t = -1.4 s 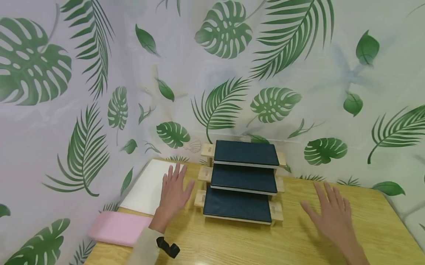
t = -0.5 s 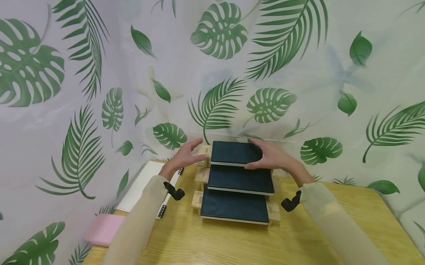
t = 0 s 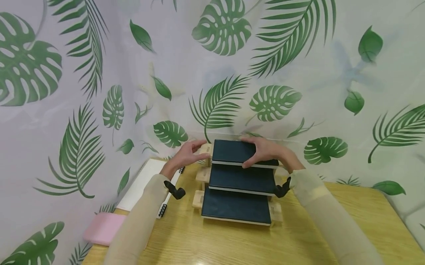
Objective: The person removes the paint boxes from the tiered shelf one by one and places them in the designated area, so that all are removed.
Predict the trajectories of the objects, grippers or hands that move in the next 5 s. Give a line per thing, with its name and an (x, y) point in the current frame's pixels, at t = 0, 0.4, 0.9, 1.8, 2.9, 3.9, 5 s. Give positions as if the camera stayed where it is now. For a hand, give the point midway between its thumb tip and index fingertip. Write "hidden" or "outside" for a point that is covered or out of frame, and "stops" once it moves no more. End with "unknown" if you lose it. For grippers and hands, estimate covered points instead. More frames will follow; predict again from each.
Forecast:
dark blue flat paint box: (244, 153) (244, 153) (245, 154) (253, 149) (302, 160) (313, 202) (308, 201)
right hand: (245, 150) (245, 150) (249, 151) (257, 148) (306, 160) (311, 200) (306, 198)

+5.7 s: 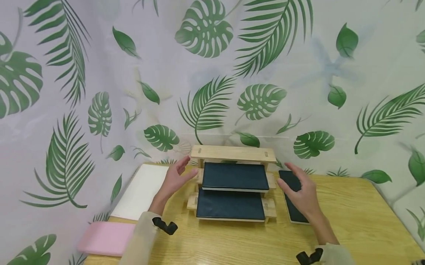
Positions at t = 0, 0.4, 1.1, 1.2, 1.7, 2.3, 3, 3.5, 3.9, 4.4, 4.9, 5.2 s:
dark blue flat paint box: (235, 177) (235, 177) (235, 177) (234, 177) (235, 180) (235, 180) (235, 178) (248, 173) (270, 165) (287, 163) (319, 169) (330, 184)
left hand: (201, 160) (204, 168) stops
right hand: (282, 168) (261, 173) (249, 173) (249, 173) (248, 175) (249, 176) (249, 174) (263, 172) (283, 168) (299, 168) (326, 177) (333, 191)

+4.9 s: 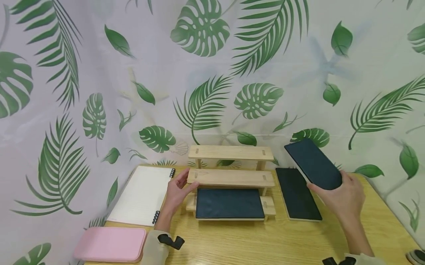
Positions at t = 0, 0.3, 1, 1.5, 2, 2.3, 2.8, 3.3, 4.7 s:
dark blue flat paint box: (316, 166) (326, 181) (331, 191) (331, 195) (332, 193) (333, 199) stops
left hand: (202, 171) (201, 171) (201, 171) (201, 171) (202, 171) (201, 171) (200, 172) (199, 185) (200, 192)
right hand: (323, 175) (330, 187) (333, 198) (331, 198) (334, 196) (333, 189) (316, 178) (279, 185) (240, 199)

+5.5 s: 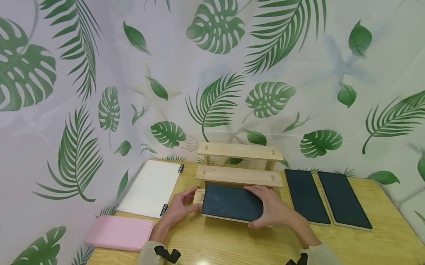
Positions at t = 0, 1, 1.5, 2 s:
dark blue flat paint box: (237, 204) (269, 184) (321, 174) (355, 175)
right hand: (249, 199) (283, 185) (327, 178) (360, 181)

